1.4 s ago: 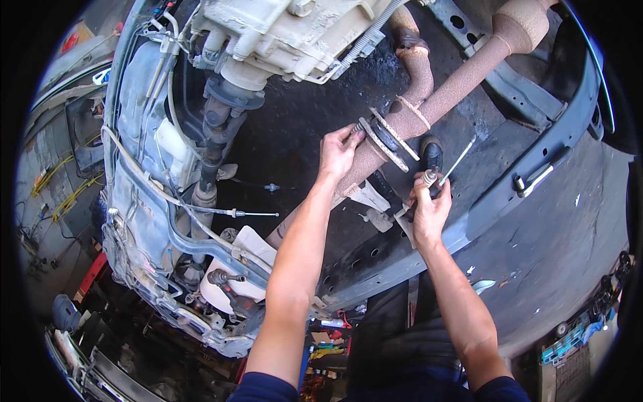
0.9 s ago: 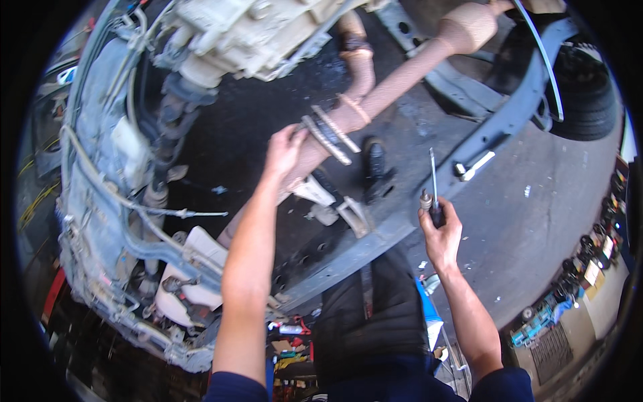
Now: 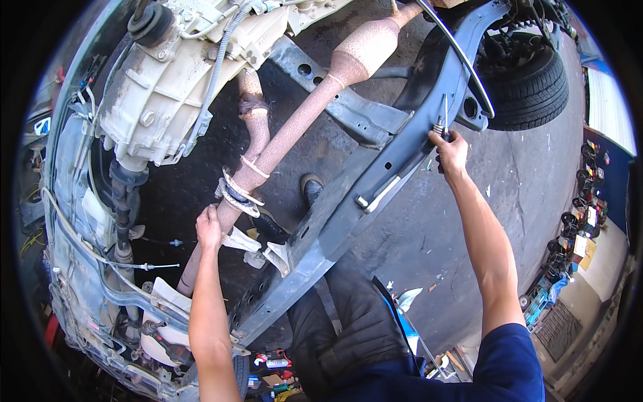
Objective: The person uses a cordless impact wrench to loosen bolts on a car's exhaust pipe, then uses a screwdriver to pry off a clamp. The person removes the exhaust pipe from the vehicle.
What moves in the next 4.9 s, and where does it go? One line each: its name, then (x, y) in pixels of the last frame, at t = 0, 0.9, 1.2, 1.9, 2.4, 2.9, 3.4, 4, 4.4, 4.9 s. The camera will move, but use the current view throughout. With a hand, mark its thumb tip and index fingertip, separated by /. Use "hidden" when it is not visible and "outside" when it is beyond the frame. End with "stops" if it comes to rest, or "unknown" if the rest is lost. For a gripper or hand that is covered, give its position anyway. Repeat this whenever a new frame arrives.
screwdriver with dark handle: (446, 131) (445, 89) (439, 88) (448, 92) (437, 95) stops
left hand: (210, 204)/(214, 205) (212, 205)/(217, 206) (212, 205)/(217, 205) (225, 204)/(226, 202) (226, 199)/(229, 207) (233, 198)/(237, 206) (228, 199)/(237, 214) (237, 218)/(230, 211) (222, 247)/(210, 235) (328, 296)/(320, 288)
right hand: (430, 134)/(438, 136) (445, 103)/(447, 92) (444, 99)/(445, 87) (449, 92)/(461, 82) (355, 110)/(344, 91) (224, 194)/(234, 184) (235, 197)/(241, 186) (240, 149)/(249, 150) (443, 138)/(457, 141) (430, 117)/(436, 113)

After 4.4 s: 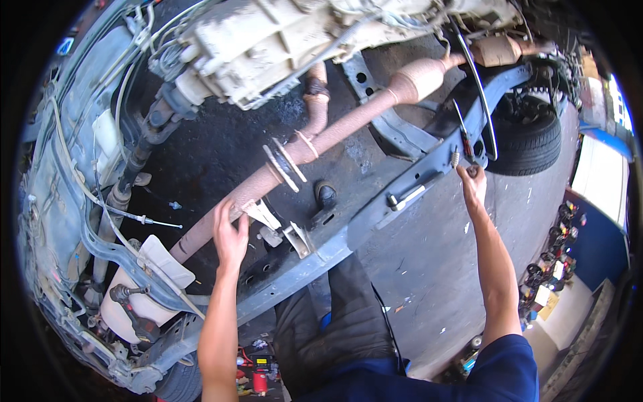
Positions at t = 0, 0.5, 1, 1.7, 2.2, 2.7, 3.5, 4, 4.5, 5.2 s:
exhaust bolt with coil spring: (455, 159) hidden hidden outside outside outside outside outside outside outside
left hand: (242, 216)/(232, 201) (340, 283)/(333, 275) (361, 321)/(363, 294) outside outside outside outside outside outside outside
right hand: (458, 166)/(467, 171) (445, 148)/(449, 147) (369, 326)/(358, 312) outside outside outside outside outside outside (433, 401)/(429, 396)

